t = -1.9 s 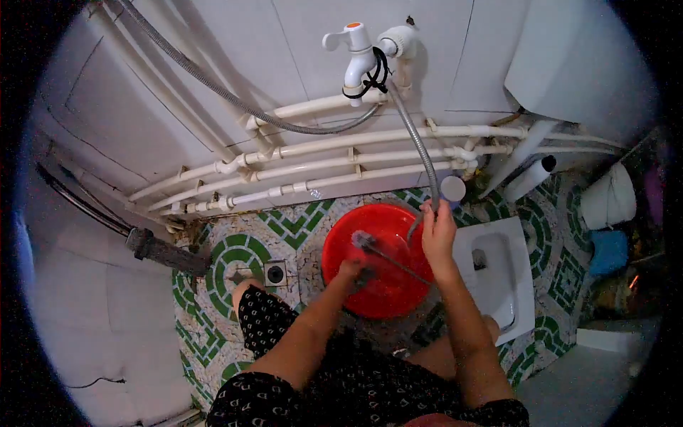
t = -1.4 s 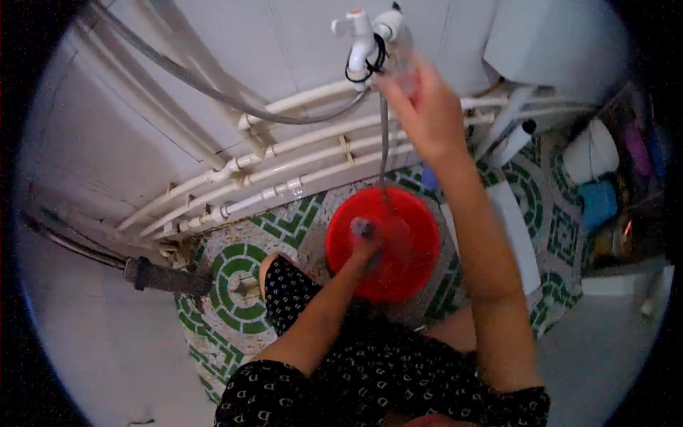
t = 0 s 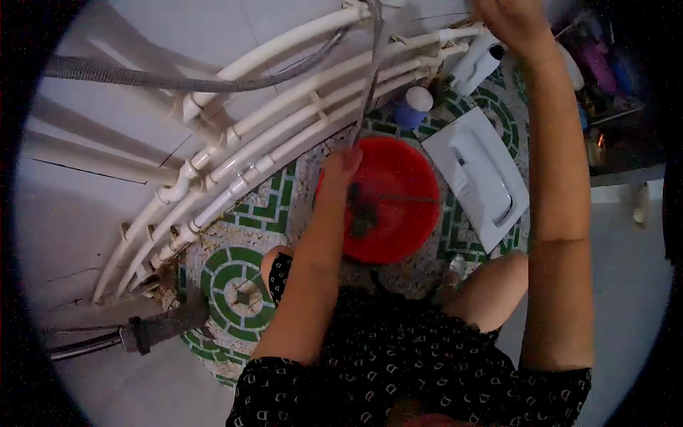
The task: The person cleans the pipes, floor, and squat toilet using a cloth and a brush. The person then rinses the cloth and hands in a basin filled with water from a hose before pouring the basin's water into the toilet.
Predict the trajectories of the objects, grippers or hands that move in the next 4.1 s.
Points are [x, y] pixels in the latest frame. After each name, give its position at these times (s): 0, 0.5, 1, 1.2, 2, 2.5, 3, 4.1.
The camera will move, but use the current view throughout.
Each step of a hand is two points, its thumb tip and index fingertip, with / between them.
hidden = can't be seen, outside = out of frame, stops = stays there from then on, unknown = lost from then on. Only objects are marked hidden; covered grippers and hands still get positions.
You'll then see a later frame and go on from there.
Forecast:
red plastic basin: [379, 200] [379, 200] [376, 198] [364, 187] [354, 182] stops
long-handled toilet brush: [393, 199] [393, 199] [393, 199] [393, 199] [370, 182] [385, 175] [415, 180] [508, 182]
left hand: [343, 147]/[348, 146] [325, 134]/[336, 132] [317, 179]/[308, 179] [303, 165]/[299, 163] [303, 155]/[315, 153] [308, 162]/[315, 157] [312, 163]/[317, 158] [323, 167]/[334, 165]
right hand: outside [343, 123]/[336, 129] [360, 159]/[362, 158] [362, 149]/[355, 153] [368, 185]/[369, 180] [397, 184]/[394, 185] [412, 190]/[408, 187] [503, 186]/[499, 186]

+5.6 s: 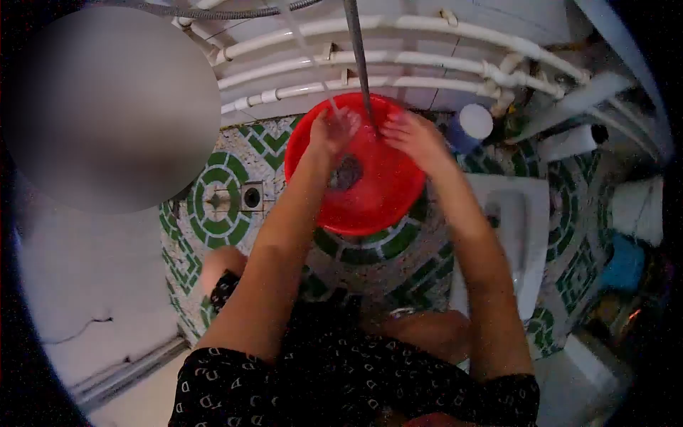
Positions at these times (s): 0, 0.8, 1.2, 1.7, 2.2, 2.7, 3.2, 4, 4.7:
green-gray cleaning cloth: [345, 173] [340, 182] [349, 154] [341, 180] [360, 159] [363, 138] [357, 154] [326, 114] outside
left hand: [325, 107]/[343, 108] [337, 141]/[346, 143] [341, 133]/[347, 133] [338, 151]/[341, 149] [361, 149]/[369, 151] [346, 128]/[356, 119] [349, 131]/[354, 139] [319, 82]/[331, 90] unknown
right hand: [413, 113]/[399, 115] [366, 153]/[364, 146] [360, 142]/[364, 137] [346, 182]/[352, 175] [359, 148]/[365, 152] [375, 126]/[366, 125] [357, 145]/[357, 153] [411, 196]/[415, 188] [383, 200]/[386, 190]

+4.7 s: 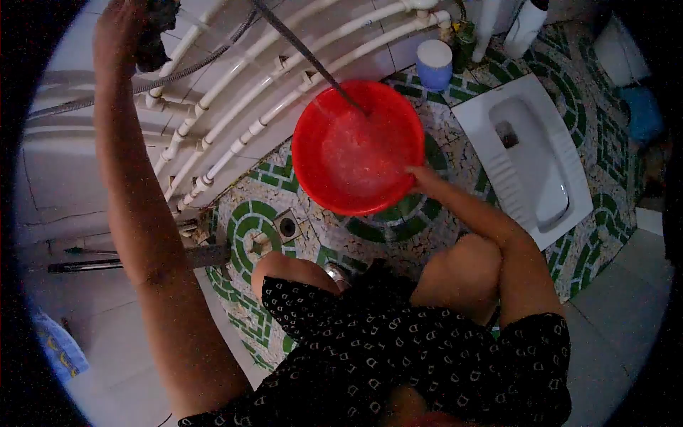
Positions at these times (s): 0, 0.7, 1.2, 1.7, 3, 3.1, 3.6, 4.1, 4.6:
red plastic basin: [359, 147] [366, 151] [468, 163] [594, 170] [379, 160] stops
green-gray cleaning cloth: [156, 30] [140, 20] [254, 126] [368, 156] [366, 167] stops
left hand: outside outside [232, 107]/[248, 100] [364, 130]/[378, 132] [337, 136]/[351, 141] [330, 132]/[344, 133] unknown
right hand: [402, 166]/[401, 158] [414, 174]/[411, 170] [506, 222]/[506, 207] [610, 212]/[625, 192] [434, 91]/[436, 89] [410, 41]/[411, 36] unknown

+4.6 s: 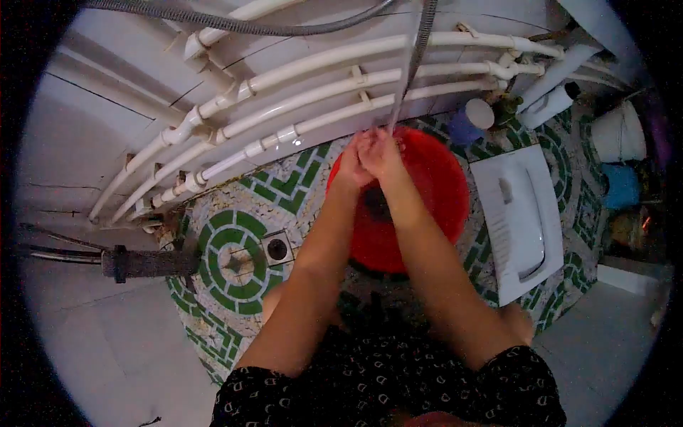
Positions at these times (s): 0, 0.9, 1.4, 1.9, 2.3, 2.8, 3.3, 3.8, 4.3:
green-gray cleaning cloth: [375, 203] [375, 203] [375, 203] [375, 203] [375, 203] [372, 203] [393, 199] [380, 192] [363, 198]
left hand: [360, 131]/[375, 130] [374, 127]/[376, 126] [367, 139]/[376, 130] [376, 106]/[374, 107] [373, 131]/[384, 137] [356, 187]/[364, 188] [362, 185]/[365, 183] [363, 181]/[362, 176] [365, 189]/[379, 195]
right hand: [383, 124]/[369, 127] [391, 160]/[381, 163] [394, 126]/[382, 126] [379, 142]/[377, 139] [390, 131]/[385, 136] [381, 203]/[385, 196] [406, 188]/[410, 186] [394, 177]/[395, 179] [361, 206]/[368, 199]

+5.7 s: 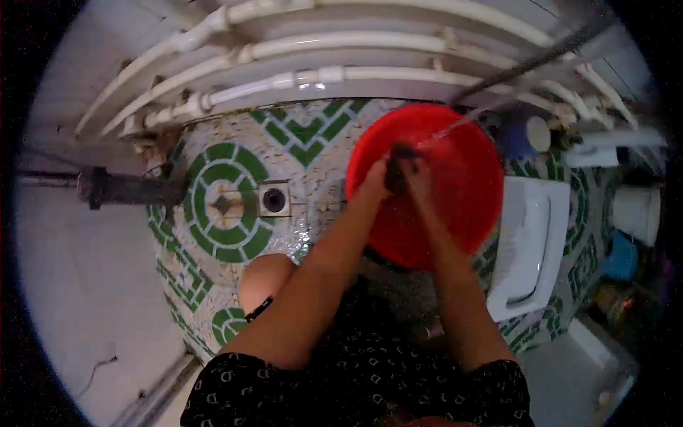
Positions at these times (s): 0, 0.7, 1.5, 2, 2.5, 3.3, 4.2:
green-gray cleaning cloth: [398, 168] [416, 166] [379, 179] [388, 171] [402, 169] [404, 189] [385, 183]
left hand: [385, 155]/[395, 155] [395, 155]/[398, 152] [392, 162]/[404, 166] [386, 163]/[398, 169] [384, 164]/[394, 167] [395, 167]/[403, 169] [393, 165]/[402, 170]
right hand: [403, 167]/[406, 168] [438, 159]/[439, 163] [378, 178]/[382, 175] [372, 181]/[376, 178] [399, 180]/[400, 175] [424, 175]/[418, 175] [391, 184]/[396, 174]

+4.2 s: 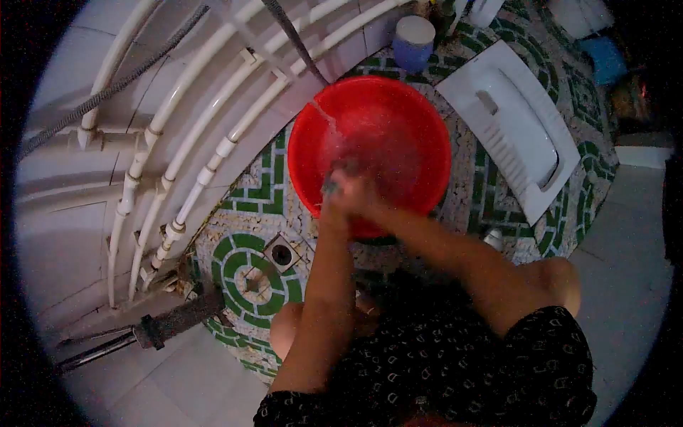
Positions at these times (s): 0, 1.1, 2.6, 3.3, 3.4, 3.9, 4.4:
green-gray cleaning cloth: [338, 179] [341, 180] [344, 169] [361, 178] [356, 170] [353, 162] [358, 156]
left hand: [339, 161]/[351, 157] [344, 161]/[353, 155] [338, 166]/[349, 160] [340, 167]/[352, 162] [336, 167]/[347, 159] [346, 162]/[343, 151] [358, 168]/[336, 149]
right hand: [338, 177]/[336, 167] [328, 194]/[332, 186] [338, 179]/[337, 178] [372, 151]/[373, 151] [369, 156]/[369, 157] [375, 152]/[378, 148] [363, 135]/[361, 132]

